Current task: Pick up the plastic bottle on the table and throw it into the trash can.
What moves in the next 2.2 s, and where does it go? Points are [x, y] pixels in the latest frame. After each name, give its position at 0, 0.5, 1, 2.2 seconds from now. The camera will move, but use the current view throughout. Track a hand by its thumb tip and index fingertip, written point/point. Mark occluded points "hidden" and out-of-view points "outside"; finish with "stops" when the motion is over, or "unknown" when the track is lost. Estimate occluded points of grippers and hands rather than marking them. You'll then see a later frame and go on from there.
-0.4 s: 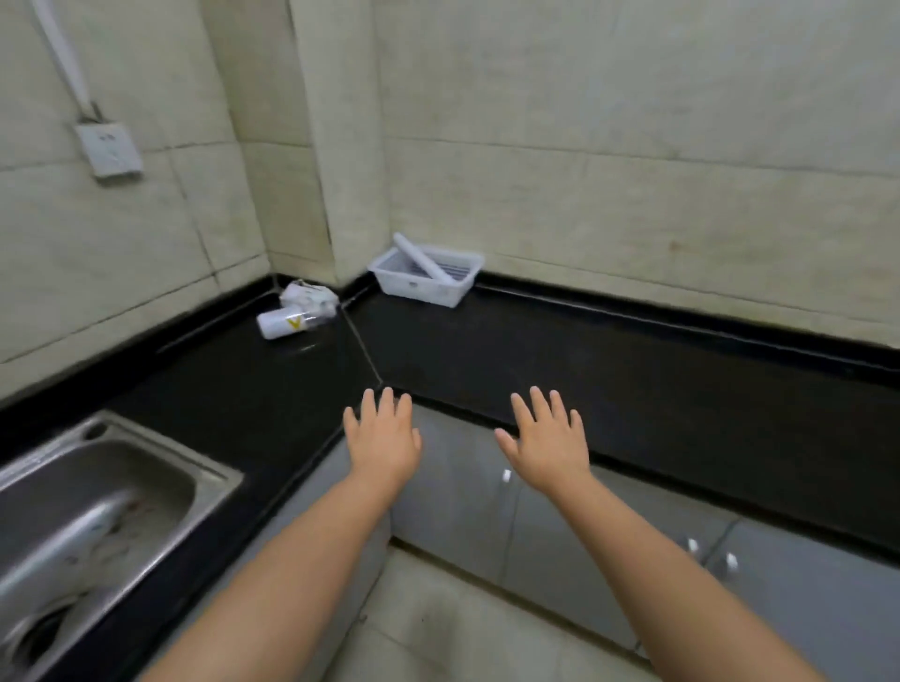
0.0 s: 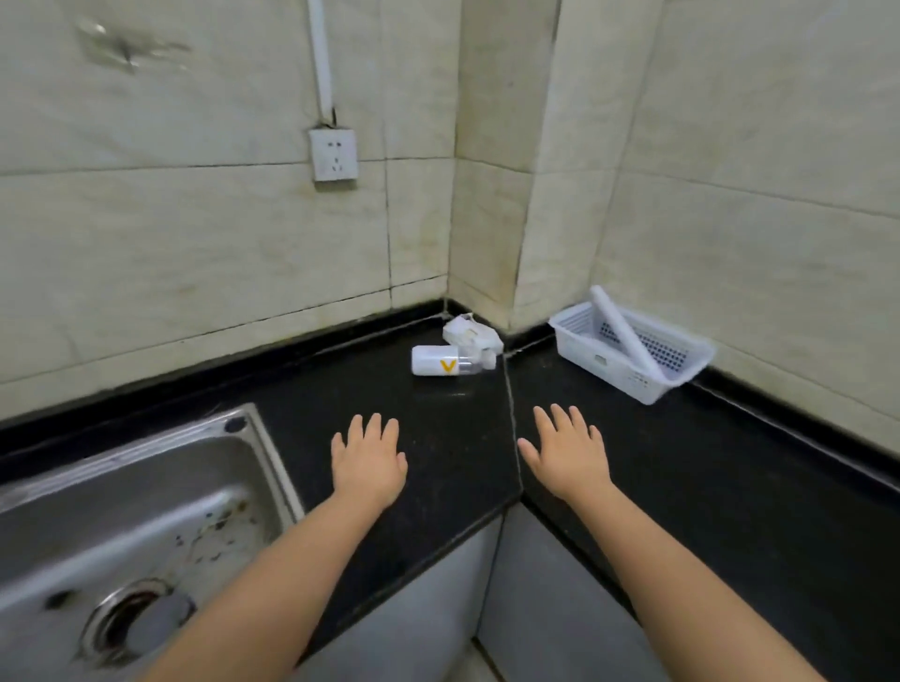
left hand: [401, 446]/[391, 410] [383, 414]/[370, 397] [387, 422]/[376, 407] unknown
right hand: [522, 435]/[536, 403] [456, 373]/[462, 347] [458, 377]/[466, 355] unknown

